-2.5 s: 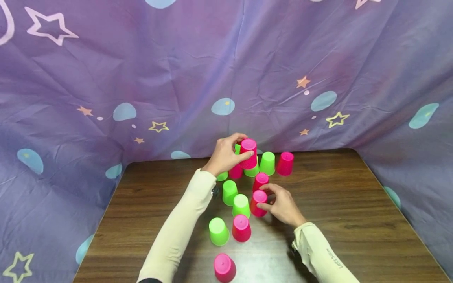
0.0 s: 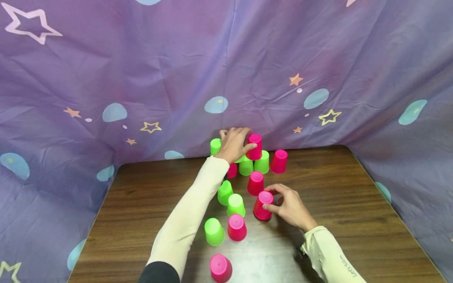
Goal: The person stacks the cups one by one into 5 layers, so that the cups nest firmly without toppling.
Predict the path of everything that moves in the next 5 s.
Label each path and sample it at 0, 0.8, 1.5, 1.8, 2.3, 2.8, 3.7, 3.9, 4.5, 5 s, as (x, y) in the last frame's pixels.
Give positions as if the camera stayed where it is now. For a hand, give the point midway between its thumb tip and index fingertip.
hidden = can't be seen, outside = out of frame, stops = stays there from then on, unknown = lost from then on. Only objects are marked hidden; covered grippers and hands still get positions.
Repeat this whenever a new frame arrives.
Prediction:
pink plastic cup: (263, 205) (273, 187) (275, 165) (274, 154) (275, 146) stops
green plastic cup: (214, 231) (214, 231) (214, 231) (214, 231) (214, 230) (214, 230) (211, 227) (209, 221) (213, 202) (215, 187)
left hand: (259, 138) (233, 164) (222, 204) (219, 215) (221, 222) (220, 225) (219, 221) (216, 214) (220, 195) (222, 181)
right hand: (269, 197) (277, 178) (279, 158) (279, 146) (281, 139) (279, 139) (281, 141) (283, 146) (283, 162) (268, 186)

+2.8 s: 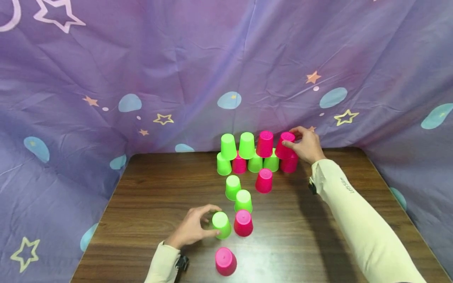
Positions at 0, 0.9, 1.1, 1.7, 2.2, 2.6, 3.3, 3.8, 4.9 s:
green plastic cup: (222, 225) (219, 222) (218, 215) (222, 197) (224, 183) (226, 175) (232, 146) (235, 131) (237, 128)
left hand: (228, 220) (227, 217) (225, 209) (229, 191) (233, 177) (234, 169) (238, 141) (241, 125) (244, 120)
right hand: (291, 138) (293, 140) (295, 145) (294, 161) (278, 185) (264, 202) (250, 216) (248, 219) (247, 219)

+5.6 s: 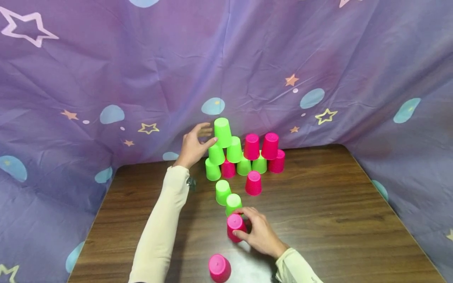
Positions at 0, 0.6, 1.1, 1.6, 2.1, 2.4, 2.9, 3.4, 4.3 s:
pink plastic cup: (236, 227) (236, 224) (235, 217) (236, 199) (238, 183) (241, 168) (241, 147) (237, 135) (235, 130)
green plastic cup: (223, 193) (223, 193) (223, 193) (223, 192) (223, 193) (223, 194) (218, 196) (216, 198) (214, 196)
left hand: (221, 131) (219, 155) (227, 175) (231, 182) (231, 186) (230, 186) (226, 189) (224, 190) (221, 188)
right hand: (239, 221) (241, 216) (240, 208) (243, 191) (245, 174) (248, 161) (249, 139) (246, 127) (247, 122)

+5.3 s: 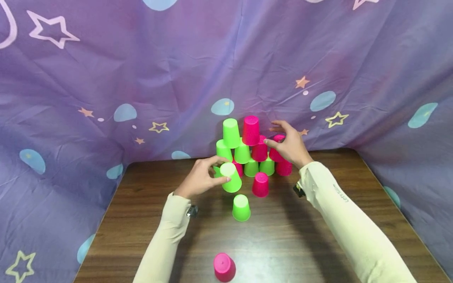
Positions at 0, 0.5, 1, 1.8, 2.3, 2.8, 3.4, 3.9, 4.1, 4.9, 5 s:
green plastic cup: (231, 177) (244, 164) (260, 148) (274, 129) stops
left hand: (236, 170) (250, 156) (265, 142) (281, 123) (280, 122) (280, 122) (280, 121) (272, 119) (268, 124) (233, 188) (231, 199)
right hand: (273, 133) (277, 167) (268, 195) (250, 201) (246, 201) (245, 203) (244, 204) (245, 203) (245, 204) (246, 194) (245, 192)

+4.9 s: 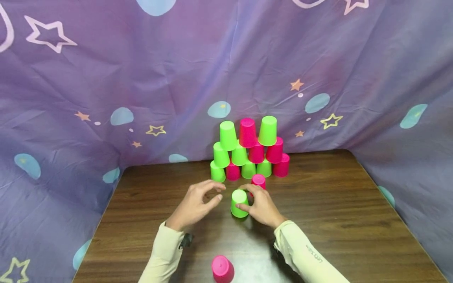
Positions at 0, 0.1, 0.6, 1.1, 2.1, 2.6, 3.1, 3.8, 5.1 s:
green plastic cup: (240, 204) (239, 202) (239, 191) (239, 177) (240, 151) (240, 136) (239, 116) (235, 112) (235, 111)
pink plastic cup: (223, 269) (223, 269) (223, 269) (222, 269) (222, 269) (222, 269) (222, 269) (221, 268) (211, 237)
left hand: (230, 190) (228, 200) (224, 239) (227, 255) (228, 261) (228, 262) (228, 261) (227, 260) (217, 228)
right hand: (243, 195) (242, 194) (244, 183) (245, 168) (245, 142) (245, 128) (243, 109) (239, 104) (262, 107)

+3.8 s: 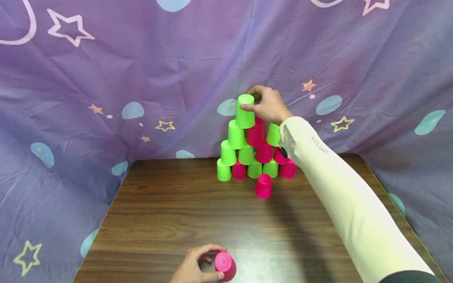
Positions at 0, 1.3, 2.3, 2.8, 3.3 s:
pink plastic cup: (225, 266) (217, 235) (245, 164) (261, 134) (271, 112)
left hand: (231, 258) (222, 226) (251, 158) (270, 126) (279, 105)
right hand: (250, 103) (273, 107) (277, 159) (275, 176) (274, 178)

